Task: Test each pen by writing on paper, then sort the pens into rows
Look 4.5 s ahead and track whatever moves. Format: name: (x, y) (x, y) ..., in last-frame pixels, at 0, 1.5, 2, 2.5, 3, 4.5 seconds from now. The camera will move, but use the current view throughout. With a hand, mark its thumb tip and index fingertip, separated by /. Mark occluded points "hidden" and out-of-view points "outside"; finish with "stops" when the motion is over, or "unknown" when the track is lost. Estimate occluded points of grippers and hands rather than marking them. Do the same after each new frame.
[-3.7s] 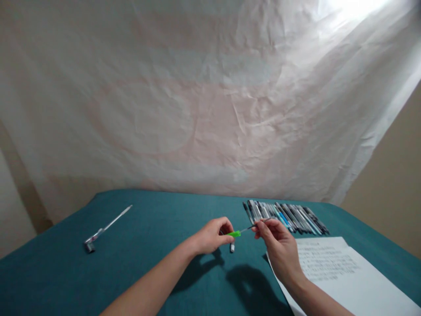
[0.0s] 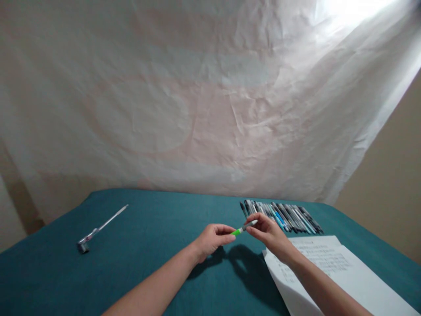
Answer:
right hand: (249, 228)/(248, 222) (250, 230)/(249, 232) (250, 230)/(253, 238) (255, 226)/(248, 225) (255, 224)/(249, 227) (256, 222)/(247, 220)

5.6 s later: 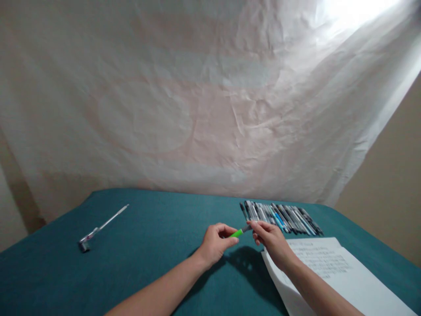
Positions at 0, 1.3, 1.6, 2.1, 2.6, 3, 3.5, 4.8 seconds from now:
green pen barrel: (232, 237) (250, 248) (250, 248) (246, 231) (253, 230) (309, 224) (380, 270) (375, 273)
gray pen grip with white tip: (249, 228) (254, 224) (254, 224) (254, 213) (262, 213) (290, 232) (342, 270) (343, 272)
left hand: (240, 241)/(238, 235) (255, 279)/(258, 262) (254, 274)/(257, 263) (246, 252)/(245, 237) (259, 268)/(262, 259) outside/(298, 303) outside/(298, 302) unknown
right hand: (254, 224)/(247, 224) (258, 220)/(250, 219) (257, 220)/(249, 219) (256, 222)/(258, 205) (259, 223)/(256, 207) (293, 232)/(286, 231) (343, 263)/(348, 273) (343, 268)/(349, 277)

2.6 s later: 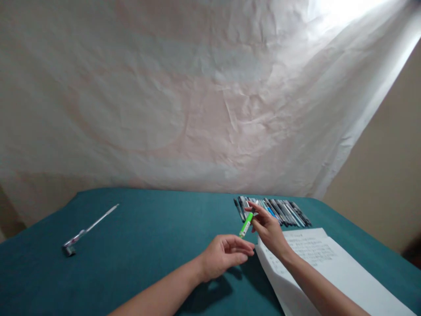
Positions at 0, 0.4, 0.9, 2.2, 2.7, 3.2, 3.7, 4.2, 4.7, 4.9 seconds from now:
green pen barrel: (246, 226) (300, 218) (363, 257) (359, 260) (360, 260) (360, 260) (368, 259) (325, 305) (287, 302) (289, 302)
gray pen grip with white tip: (255, 209) (281, 226) (328, 259) (329, 261) (329, 261) (329, 261) (333, 261) (300, 262) (273, 273) (277, 272)
left hand: (251, 263)/(255, 254) outside/(288, 294) outside/(288, 293) unknown
right hand: (252, 219)/(249, 203) (284, 226)/(278, 225) (329, 253)/(333, 262) (329, 257)/(335, 265) (330, 258)/(335, 266) (330, 257)/(335, 264) (332, 255)/(336, 263) (298, 272)/(285, 263) (276, 289)/(266, 282) (278, 286)/(266, 275)

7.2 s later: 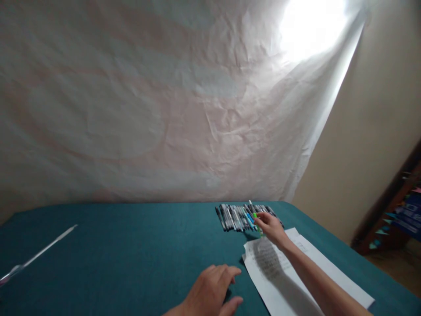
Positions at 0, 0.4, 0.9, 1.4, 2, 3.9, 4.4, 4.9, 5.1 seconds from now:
green pen barrel: (259, 224) (278, 214) (280, 219) (282, 223) stops
gray pen grip with white tip: (252, 207) (273, 205) hidden hidden hidden hidden hidden hidden hidden
bunch of assorted pens: (236, 218) (236, 218) (236, 218) (236, 218) (235, 217) (219, 221) (208, 226) (182, 245) (168, 254)
left hand: (238, 305)/(240, 277) (236, 301)/(239, 281) (236, 301)/(239, 282) (237, 303)/(240, 287) (235, 306)/(239, 288) unknown
right hand: (255, 218)/(255, 218) (275, 212)/(277, 214) (276, 214)/(278, 218) (240, 222)/(243, 217) (224, 214)/(240, 208) (223, 219)/(221, 217) (209, 223)/(206, 216) unknown

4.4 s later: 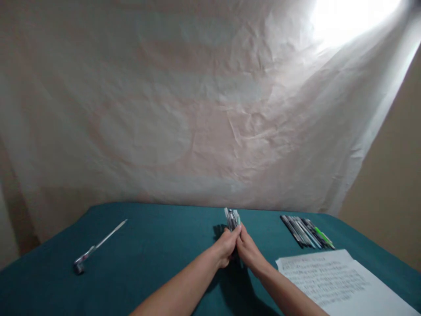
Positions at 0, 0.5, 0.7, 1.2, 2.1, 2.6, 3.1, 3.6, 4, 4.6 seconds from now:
bunch of assorted pens: (235, 233) (206, 250) (192, 258) (117, 246) (120, 248) (118, 250) (121, 250) (123, 249) (121, 249) (118, 249)
left hand: (241, 226)/(243, 229) (216, 238)/(219, 243) (202, 245)/(205, 247) (132, 242)/(130, 231) (133, 249)/(123, 236) (135, 261)/(130, 240) (139, 244)/(136, 236) (138, 231)/(132, 234) (144, 232)/(140, 228) (132, 260)/(132, 255)

